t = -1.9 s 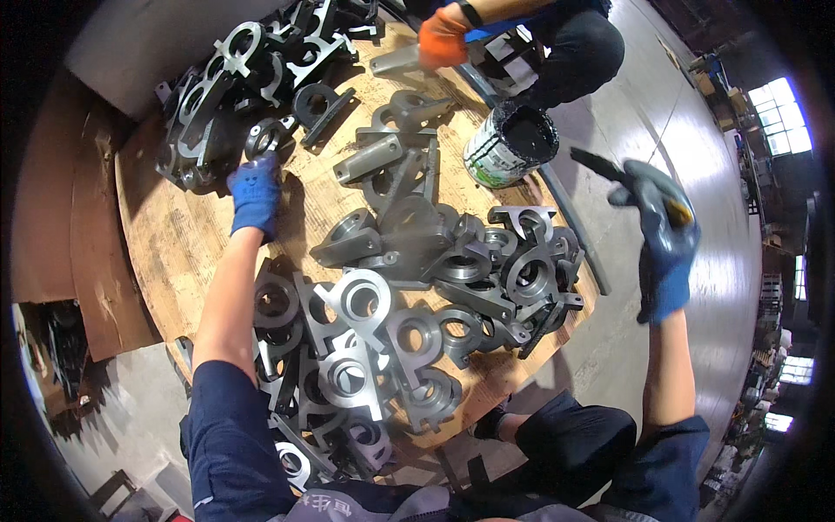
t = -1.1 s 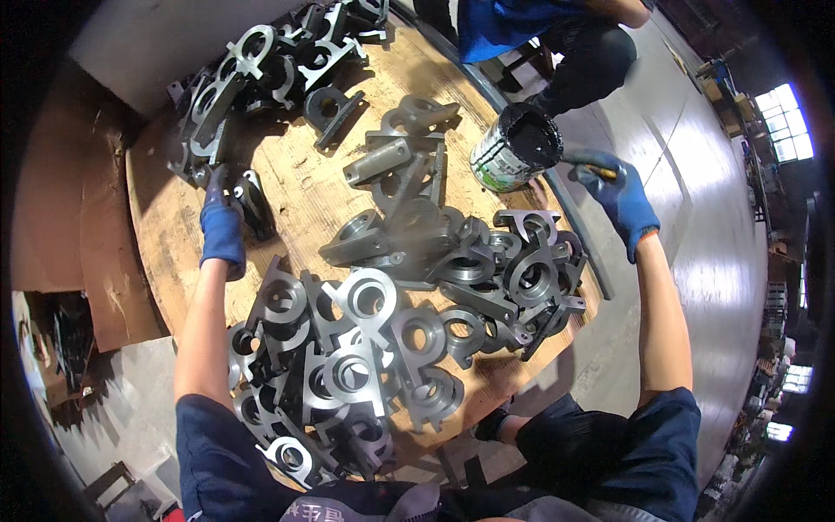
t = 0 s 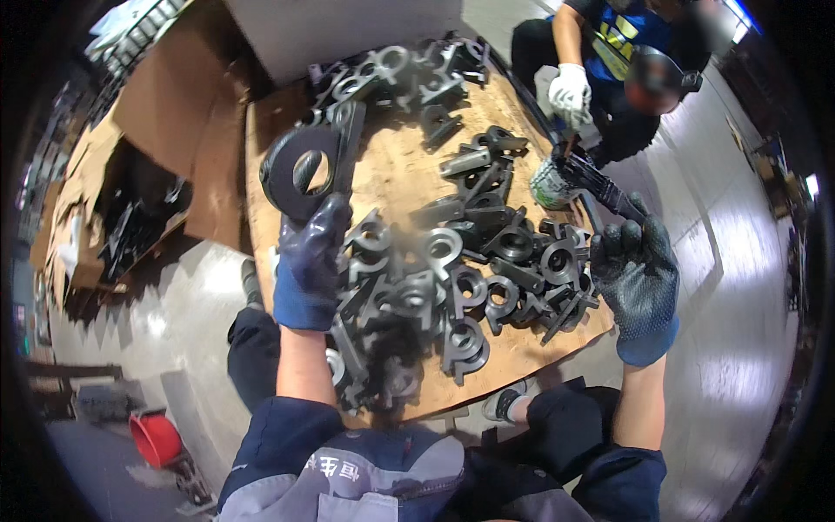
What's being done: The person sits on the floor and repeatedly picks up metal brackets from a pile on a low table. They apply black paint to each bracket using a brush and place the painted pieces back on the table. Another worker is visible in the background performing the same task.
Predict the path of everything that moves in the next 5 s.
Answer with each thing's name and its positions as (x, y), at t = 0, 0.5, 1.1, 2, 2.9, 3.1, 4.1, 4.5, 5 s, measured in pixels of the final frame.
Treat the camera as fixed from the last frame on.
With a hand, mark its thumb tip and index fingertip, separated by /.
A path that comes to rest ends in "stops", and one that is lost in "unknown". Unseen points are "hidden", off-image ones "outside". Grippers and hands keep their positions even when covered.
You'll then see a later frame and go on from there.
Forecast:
paintbrush with yellow handle: (613, 198) (479, 371) (457, 409) (446, 377) (451, 384) (449, 361) (468, 387) (455, 343) (509, 283)
metal bearing bracket: (313, 167) (324, 347) (322, 366) (320, 357) (324, 349) (324, 350) (328, 337) (339, 336) (339, 318)
left hand: (331, 204)/(342, 198) (371, 374)/(356, 342) (370, 385)/(350, 352) (374, 378)/(364, 355) (374, 367)/(366, 336) (374, 369)/(367, 336) (370, 361)/(366, 335) (377, 358)/(361, 323) (324, 329)/(304, 308)
right hand: (655, 228)/(629, 200) (524, 385)/(518, 342) (484, 408)/(451, 380) (472, 406)/(449, 360) (501, 394)/(448, 359) (489, 379)/(441, 343) (509, 403)/(465, 356) (460, 381)/(451, 334) (536, 316)/(530, 278)

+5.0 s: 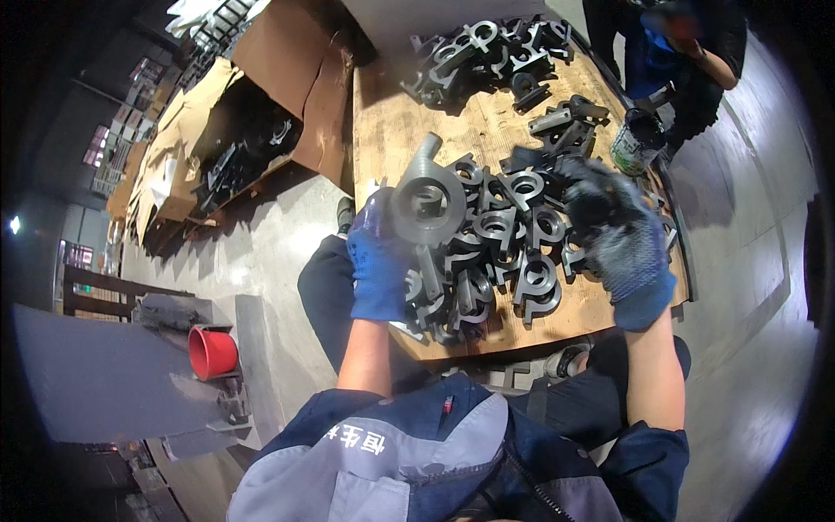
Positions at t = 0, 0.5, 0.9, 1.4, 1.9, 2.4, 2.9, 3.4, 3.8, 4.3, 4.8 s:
paintbrush with yellow handle: (568, 170) (578, 157) (536, 163) (465, 232) (462, 236) (496, 209) (455, 240) (527, 187) (583, 141) (612, 131) (624, 146)
metal bearing bracket: (425, 202) (407, 238) (431, 253) (459, 246) (467, 242) (465, 242) (459, 245) (450, 238) (430, 229) (399, 234) (423, 238)
left hand: (410, 220)/(396, 193) (388, 246)/(378, 224) (412, 262)/(403, 238) (433, 258)/(432, 234) (432, 261)/(429, 231) (427, 256)/(421, 230) (428, 259)/(425, 233) (417, 251)/(409, 225) (417, 248)/(398, 218) (426, 266)/(451, 260) (441, 253)/(455, 257)
right hand: (593, 203)/(585, 167) (596, 199)/(603, 159) (567, 177)/(561, 150) (470, 279)/(449, 252) (480, 277)/(440, 258) (493, 263)/(467, 242) (488, 286)/(434, 267) (524, 244)/(495, 217) (596, 190)/(590, 151) (638, 167)/(642, 123) (640, 176)/(654, 140)

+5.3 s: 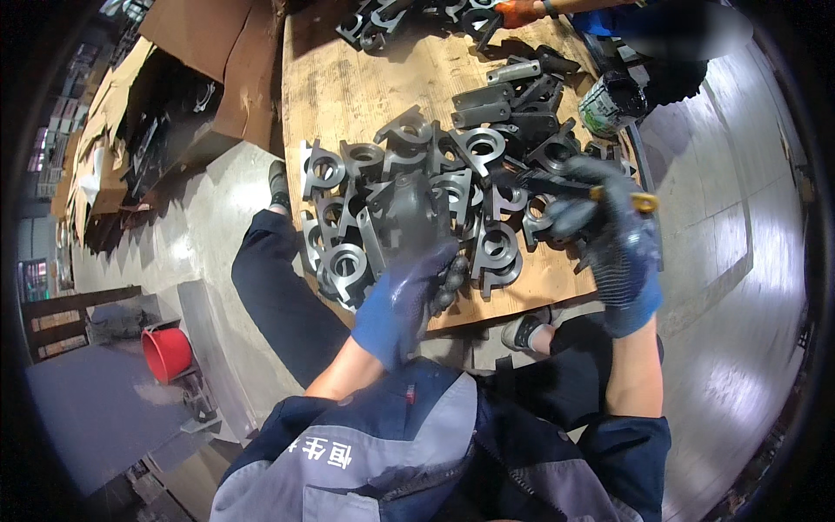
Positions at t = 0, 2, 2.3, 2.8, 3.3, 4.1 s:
paintbrush with yellow handle: (574, 191) (653, 157) (654, 149) (668, 151) (662, 149) (645, 176)
metal bearing bracket: (408, 219) (435, 194) (435, 217) (466, 204) (521, 183) (520, 186)
left hand: (442, 250)/(460, 260) (416, 232)/(395, 188) (375, 225)/(394, 190) (397, 200)/(432, 168) (497, 196)/(491, 176) (395, 40)/(379, 41)
right hand: (592, 191)/(575, 165) (637, 190)/(671, 156) (698, 195)/(682, 154) (692, 199)/(697, 164) (710, 192)/(695, 150) (679, 185)/(666, 166)

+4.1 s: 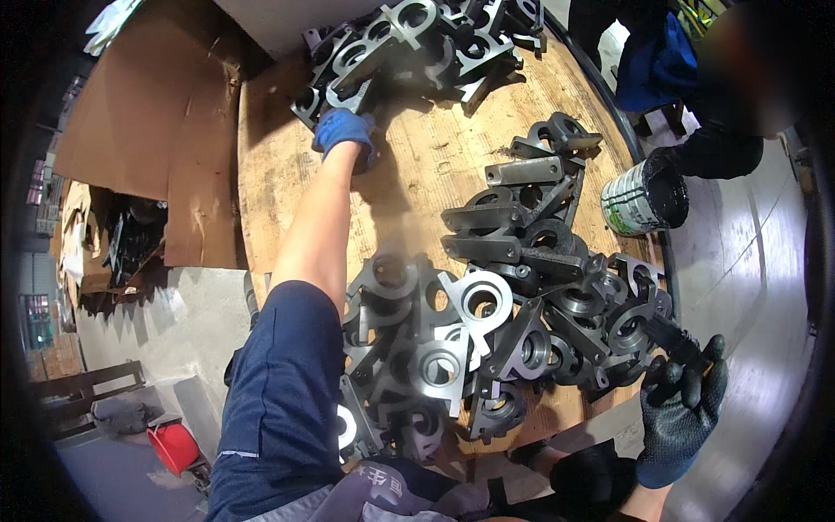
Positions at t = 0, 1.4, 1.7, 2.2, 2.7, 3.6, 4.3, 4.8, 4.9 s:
paintbrush with yellow handle: (681, 347) (671, 369) (668, 436) outside outside outside outside stops
metal bearing bracket: (357, 141) (358, 186) (248, 327) (326, 513) outside (297, 494) (307, 509) (305, 511) outside
left hand: (364, 119)/(344, 120) (365, 203)/(370, 204) (297, 397)/(296, 346) outside/(380, 521) outside outside/(370, 504) outside outside/(388, 521) outside
right hand: (718, 366)/(709, 331) (719, 394)/(711, 352) (708, 457)/(711, 419) outside outside outside outside outside outside

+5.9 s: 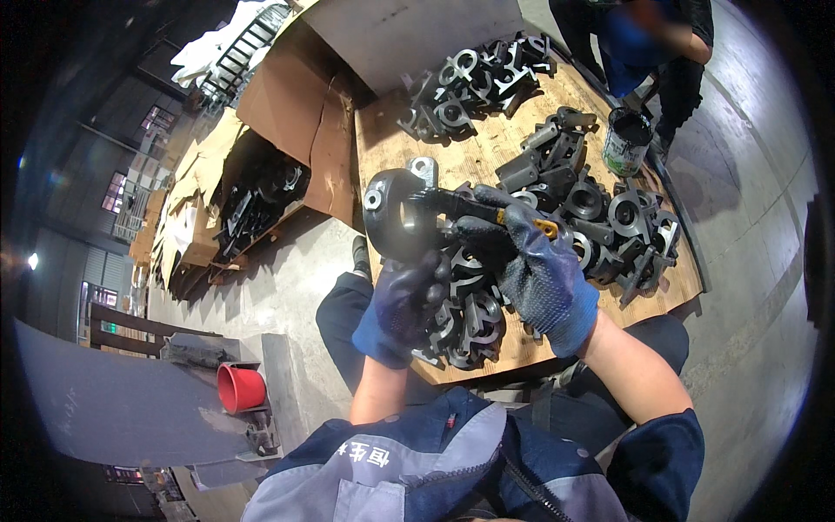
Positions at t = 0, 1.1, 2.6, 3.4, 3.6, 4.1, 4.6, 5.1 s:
paintbrush with yellow handle: (483, 213) (487, 219) (523, 172) (494, 249) (467, 284) (463, 297) (469, 297) (471, 300)
metal bearing bracket: (402, 214) (411, 221) (447, 233) (404, 250) (406, 268) (447, 275) (452, 277) (453, 279)
left hand: (423, 253)/(437, 246) (438, 260)/(444, 247) (428, 261)/(412, 234) (369, 273)/(370, 241) (377, 288)/(378, 254) (412, 302)/(414, 259) (435, 294)/(417, 266) (418, 305)/(422, 261)
right hand: (519, 203)/(478, 200) (497, 243)/(486, 205) (574, 190)/(541, 174) (513, 246)/(503, 231) (474, 292)/(464, 276) (464, 308)/(454, 287) (469, 309)/(457, 287) (471, 311)/(457, 290)

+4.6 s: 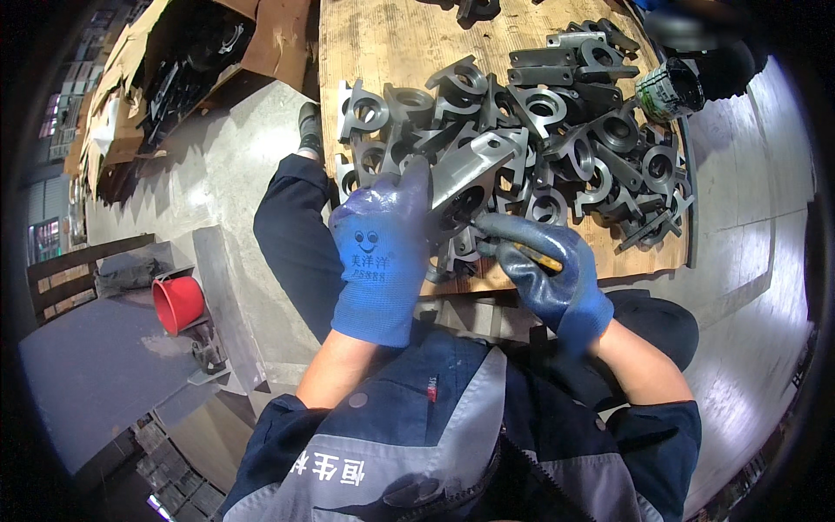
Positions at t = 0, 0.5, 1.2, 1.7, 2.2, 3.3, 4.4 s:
paintbrush with yellow handle: (506, 243) (508, 247) (515, 255) (544, 251) (743, 156) (681, 154) (717, 113)
metal bearing bracket: (461, 189) (461, 192) (469, 195) (463, 194) (552, 128) (597, 68) (597, 68)
metal bearing bracket: hidden hidden hidden hidden hidden outside (445, 20)
left hand: (438, 213)/(419, 172) (411, 225)/(425, 163) (420, 224)/(431, 172) (418, 209)/(427, 174) (536, 135)/(531, 119) outside (450, 38)/(460, 43)
right hand: (504, 261)/(488, 222) (506, 263)/(488, 226) (534, 274)/(505, 236) (545, 268)/(530, 227) (756, 181)/(752, 158) (719, 175)/(707, 167) (728, 115)/(722, 111)

